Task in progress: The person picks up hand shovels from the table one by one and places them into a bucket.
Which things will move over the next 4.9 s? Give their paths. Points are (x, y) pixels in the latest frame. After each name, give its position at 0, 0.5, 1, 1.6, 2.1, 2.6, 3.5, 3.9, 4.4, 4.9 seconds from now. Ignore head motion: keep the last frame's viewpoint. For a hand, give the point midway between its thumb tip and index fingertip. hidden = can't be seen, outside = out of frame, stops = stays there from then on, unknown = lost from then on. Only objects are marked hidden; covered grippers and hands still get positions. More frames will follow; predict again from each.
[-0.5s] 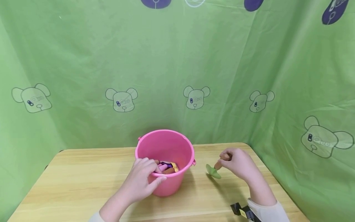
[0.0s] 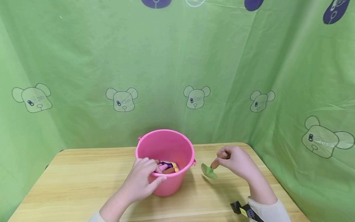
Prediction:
green hand shovel with wooden handle: (214, 165) (214, 159) (216, 151) (217, 140) (209, 135) (194, 137) (185, 145) (183, 150) (180, 153) (179, 156)
right hand: (229, 157) (227, 152) (228, 144) (231, 135) (224, 130) (209, 132) (197, 142) (194, 146) (191, 148) (189, 152)

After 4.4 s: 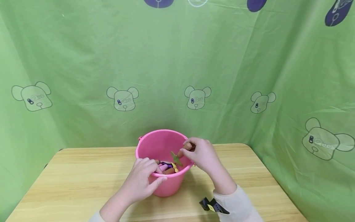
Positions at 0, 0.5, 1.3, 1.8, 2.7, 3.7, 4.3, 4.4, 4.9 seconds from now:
green hand shovel with wooden handle: (181, 154) (179, 156) (178, 162) (177, 164) stops
right hand: (192, 149) (189, 152) (186, 160) (185, 163) (187, 165) (186, 162) (194, 164) (195, 165) (196, 169)

